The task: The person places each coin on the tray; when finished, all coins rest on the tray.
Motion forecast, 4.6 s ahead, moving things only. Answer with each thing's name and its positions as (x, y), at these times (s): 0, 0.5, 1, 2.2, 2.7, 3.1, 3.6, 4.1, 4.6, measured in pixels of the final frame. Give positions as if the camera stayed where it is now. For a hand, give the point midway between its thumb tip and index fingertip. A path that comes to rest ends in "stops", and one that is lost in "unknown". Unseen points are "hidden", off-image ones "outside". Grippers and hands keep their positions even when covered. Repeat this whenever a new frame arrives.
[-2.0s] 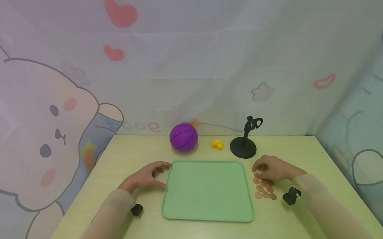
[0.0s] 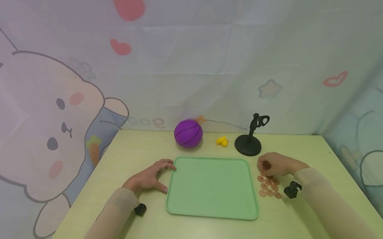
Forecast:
copper coin: (262, 172) (262, 170) (256, 166) (214, 169) (206, 170) (202, 170) stops
right hand: (257, 170) (256, 167) (249, 163) (209, 167) (203, 168) (200, 166) (199, 167) (207, 165) (221, 165)

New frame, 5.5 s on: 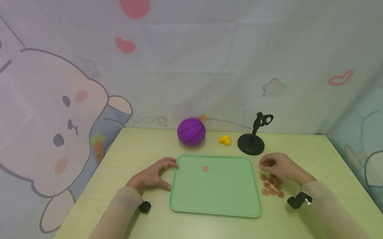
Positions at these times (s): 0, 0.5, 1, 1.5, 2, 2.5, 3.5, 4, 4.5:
copper coin: (263, 178) (263, 178) (263, 178) (263, 177) (263, 177) (263, 177) (263, 176) (262, 174) (258, 169)
right hand: (254, 164) (256, 172) (255, 173) (256, 174) (257, 174) (257, 174) (256, 174) (256, 172) (250, 166)

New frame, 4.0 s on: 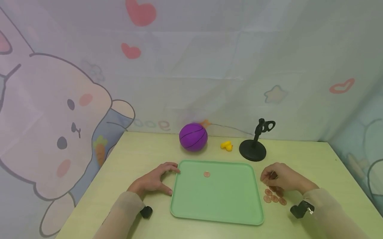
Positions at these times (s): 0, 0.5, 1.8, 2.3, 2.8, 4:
copper coin: (264, 180) (260, 175) (221, 172) (218, 174) stops
right hand: (258, 178) (252, 171) (217, 170) (214, 171) (213, 171) (224, 171)

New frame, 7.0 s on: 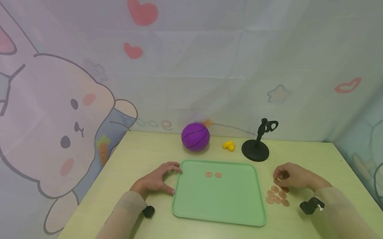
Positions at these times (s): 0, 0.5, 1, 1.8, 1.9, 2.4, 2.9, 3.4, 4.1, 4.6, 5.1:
copper coin: (277, 182) (277, 181) (277, 182) (276, 180) (277, 180) (277, 179) (278, 178) (277, 177) (270, 173) (250, 172) (234, 173)
right hand: (269, 179) (270, 179) (269, 179) (269, 177) (269, 177) (267, 176) (268, 176) (269, 175) (262, 170) (244, 169) (229, 171)

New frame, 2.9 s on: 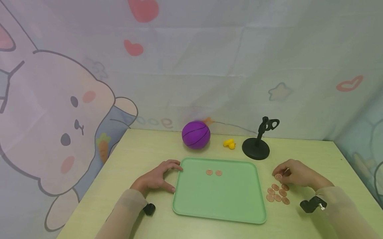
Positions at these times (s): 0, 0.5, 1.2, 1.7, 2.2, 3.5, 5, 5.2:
copper coin: (278, 177) (277, 176) (270, 171) (251, 171) (235, 172) (229, 173) stops
right hand: (269, 175) (269, 173) (262, 169) (244, 168) (230, 169) (225, 170) (258, 171) (261, 174)

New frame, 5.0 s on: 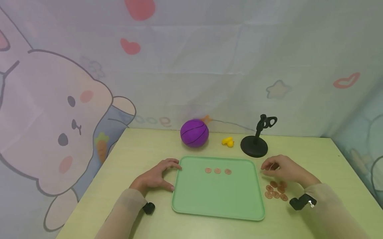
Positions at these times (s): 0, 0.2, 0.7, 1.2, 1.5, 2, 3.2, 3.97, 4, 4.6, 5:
right hand: (257, 168) (260, 172) (273, 177) (276, 179) (275, 179) (274, 179) (275, 180) (275, 179) (275, 180) (275, 179) (274, 176)

